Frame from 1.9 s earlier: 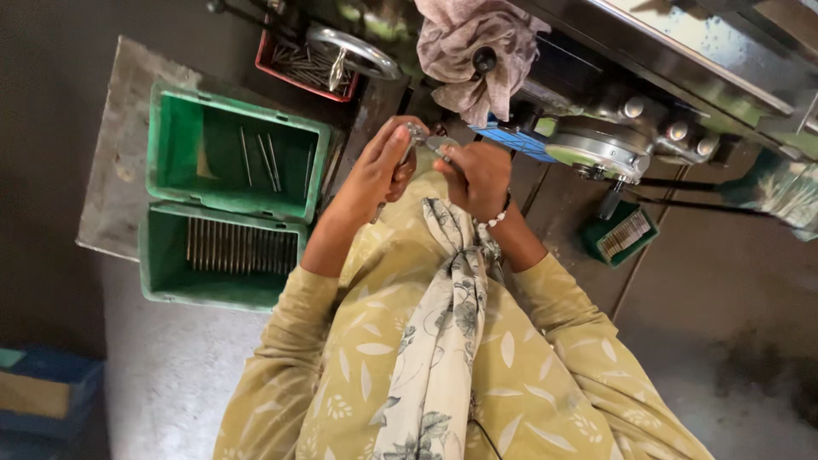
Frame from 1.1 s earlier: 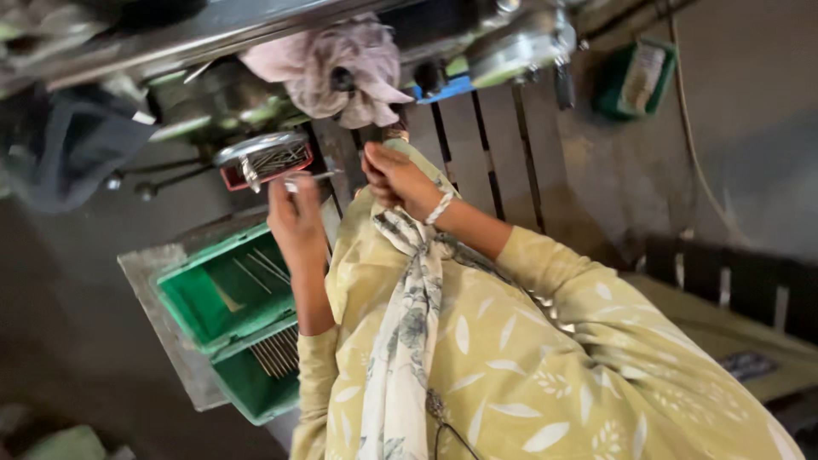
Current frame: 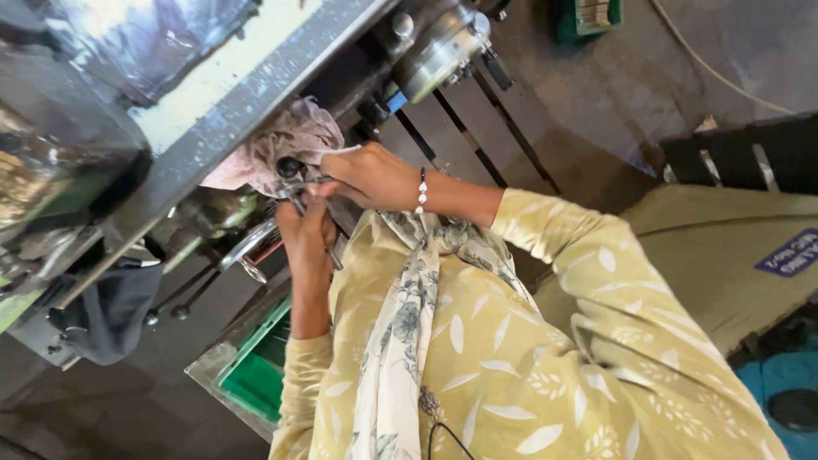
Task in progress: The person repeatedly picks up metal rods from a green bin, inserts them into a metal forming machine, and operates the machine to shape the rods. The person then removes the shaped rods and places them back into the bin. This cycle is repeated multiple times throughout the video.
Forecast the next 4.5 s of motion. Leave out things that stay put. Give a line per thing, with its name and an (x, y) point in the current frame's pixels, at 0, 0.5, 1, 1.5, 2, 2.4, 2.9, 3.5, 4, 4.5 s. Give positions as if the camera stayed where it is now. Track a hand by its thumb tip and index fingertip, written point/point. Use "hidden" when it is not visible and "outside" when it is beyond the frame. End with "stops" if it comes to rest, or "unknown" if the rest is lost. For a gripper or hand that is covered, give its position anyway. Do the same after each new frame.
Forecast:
steel rod: (320, 234) (204, 128) outside outside outside outside outside outside outside outside
small metal clamp collar: (293, 189) (173, 104) outside outside outside outside outside outside outside outside
small metal wrench: (320, 179) (206, 95) outside hidden hidden hidden hidden hidden hidden hidden
left hand: (327, 190)/(325, 200) (225, 107)/(231, 131) outside outside outside outside outside outside outside outside
right hand: (321, 188)/(336, 171) (224, 95)/(251, 85) outside outside outside outside outside outside outside outside

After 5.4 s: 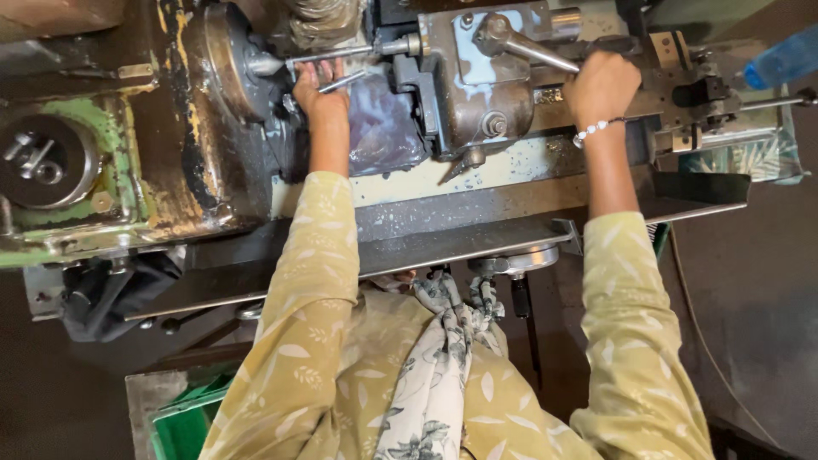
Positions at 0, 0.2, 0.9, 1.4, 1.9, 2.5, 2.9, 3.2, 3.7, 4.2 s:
steel rod: (339, 83) (338, 82) (323, 109) (242, 251) (240, 450) (271, 433) (279, 457) (270, 448) (300, 438) (269, 410)
small metal clamp collar: (290, 103) (288, 102) (276, 101) (247, 234) (260, 330) (272, 426) (280, 452) (271, 444) (258, 427) (373, 372)
small metal wrench: hidden hidden hidden hidden hidden (305, 398) (310, 411) (273, 446) (261, 441) (397, 354)
steel tailstock lever with black knob: (543, 54) (539, 46) (552, 32) stops
left hand: (298, 63)/(300, 56) (292, 61)/(298, 56) (282, 79)/(293, 84) (266, 256)/(232, 241) (263, 387)/(233, 399) (277, 413)/(282, 417) (279, 436)/(275, 454) (267, 429)/(267, 432) (269, 425)/(291, 426) (278, 420)/(257, 412)
right hand: (579, 69)/(595, 68) (576, 65)/(590, 63) (654, 264)/(663, 260) (485, 220)/(490, 202) (367, 314)/(360, 307) (317, 386)/(311, 397) (314, 400)/(315, 410) (271, 443)/(292, 438) (261, 439)/(265, 429) (386, 356)/(398, 346)

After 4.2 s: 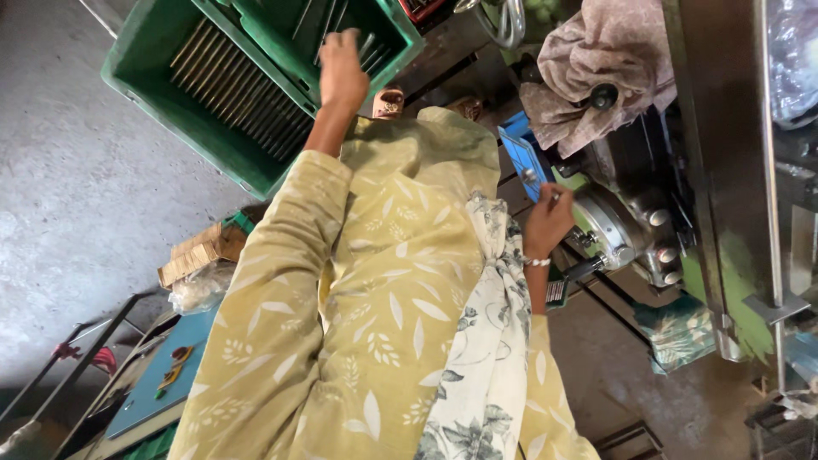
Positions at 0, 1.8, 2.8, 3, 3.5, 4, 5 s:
steel rod: hidden hidden (561, 115) (545, 110) (553, 143) (559, 167) (814, 210)
small metal clamp collar: (529, 176) (493, 140) (593, 117) (602, 142) (613, 135) (623, 129) outside
small metal wrench: (547, 192) (514, 150) (611, 148) (622, 153) (653, 166) (685, 180) hidden
left hand: (351, 70)/(353, 34) (374, 65)/(369, 62) (581, 132)/(584, 96) (590, 150)/(644, 166) (614, 149)/(620, 112) (632, 149)/(607, 163) outside
right hand: (545, 182)/(549, 188) (508, 143)/(514, 147) (601, 148)/(606, 141) (600, 157)/(583, 173) (633, 191)/(644, 181) (657, 198)/(677, 207) outside

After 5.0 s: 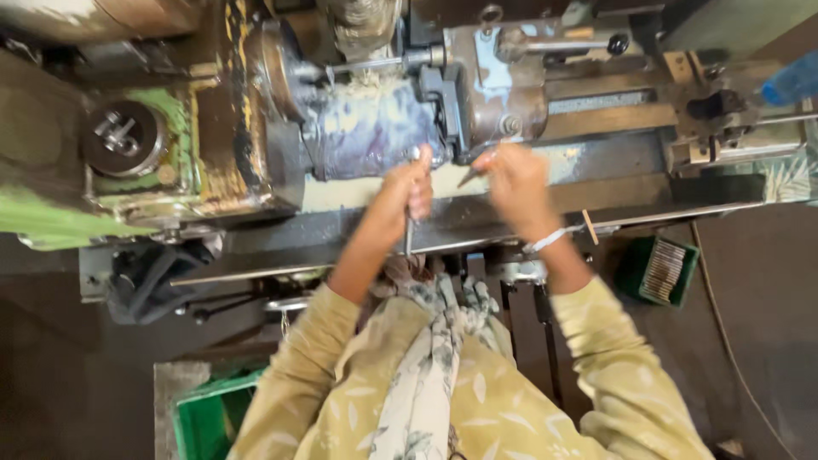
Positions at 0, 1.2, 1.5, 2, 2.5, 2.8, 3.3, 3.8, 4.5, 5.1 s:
steel rod: (364, 65) (396, 110) (395, 114) (392, 114) (397, 122) (391, 112) (399, 104) (399, 103) (394, 101) (292, 189)
steel rod: (410, 211) (396, 88) (396, 93) (395, 94) (396, 101) (387, 94) (395, 88) (396, 86) (392, 88) (370, 86)
small metal clamp collar: (330, 74) (356, 112) (355, 113) (353, 113) (359, 119) (351, 115) (361, 109) (360, 111) (360, 116) (291, 166)
small metal clamp collar: (417, 155) (365, 83) (367, 86) (365, 86) (371, 93) (361, 89) (368, 86) (367, 85) (361, 92) (336, 91)
steel tailstock lever with black knob: (565, 46) (561, 66) (564, 69) (568, 71) (566, 75) (567, 77) (573, 77) (578, 77) (566, 73) (581, 89)
left hand: (422, 155)/(414, 183) (372, 93)/(370, 91) (375, 97)/(369, 96) (370, 96)/(366, 95) (378, 103)/(372, 102) (365, 95)/(361, 96) (374, 89)/(370, 92) (372, 90)/(372, 91) (365, 95)/(371, 92) (309, 194)/(288, 172)
right hand: (486, 156)/(487, 170) (599, 78)/(605, 72) (602, 77)/(605, 72) (603, 78)/(608, 73) (602, 81)/(611, 76) (604, 81)/(609, 76) (609, 81)/(617, 77) (612, 80)/(621, 75) (595, 77)/(611, 59) (524, 255)/(532, 240)

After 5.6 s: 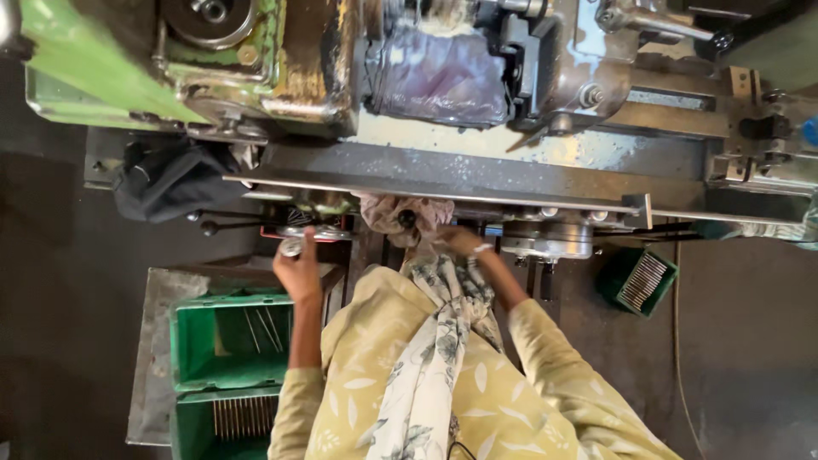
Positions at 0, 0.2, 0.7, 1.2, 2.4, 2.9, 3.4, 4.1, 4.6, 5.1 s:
steel rod: (291, 249) (325, 255) (341, 302) (343, 295) hidden hidden hidden hidden hidden hidden
small metal clamp collar: (291, 247) (325, 253) (341, 300) (344, 293) (386, 282) (398, 291) (393, 301) (300, 295) (303, 311) (302, 319)
small metal wrench: hidden (375, 240) (370, 278) hidden (401, 280) (409, 285) (402, 296) (312, 292) (331, 312) (332, 320)
left hand: (309, 230)/(309, 239) (342, 237)/(340, 251) (354, 282)/(339, 295) (345, 279)/(338, 283) (267, 369)/(251, 358) (273, 400)/(253, 384) unknown
right hand: (432, 244)/(433, 232) (380, 233)/(372, 244) (371, 266)/(370, 278) (358, 278)/(359, 292) (395, 280)/(400, 275) (404, 287)/(410, 282) (397, 298)/(403, 293) (312, 295)/(317, 292) (327, 315)/(328, 307) (331, 325)/(333, 317)

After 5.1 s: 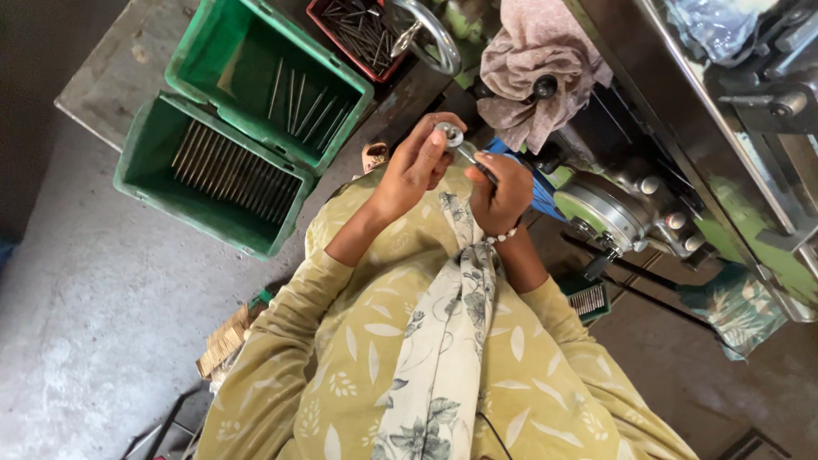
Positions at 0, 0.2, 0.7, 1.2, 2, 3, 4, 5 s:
steel rod: (446, 137) (451, 140) (421, 174) (403, 142) (449, 150) (676, 46) outside outside
small metal clamp collar: (449, 134) (452, 139) (433, 114) (415, 90) hidden outside outside outside
left hand: (438, 134)/(459, 131) (447, 145)/(462, 131) (479, 240)/(483, 209) (440, 97)/(431, 106) (475, 156)/(471, 171) outside/(730, 4) outside outside
right hand: (469, 166)/(482, 159) (485, 170)/(490, 161) (454, 223)/(454, 238) (502, 150)/(506, 141) (504, 181)/(516, 175) outside/(810, 130) outside outside

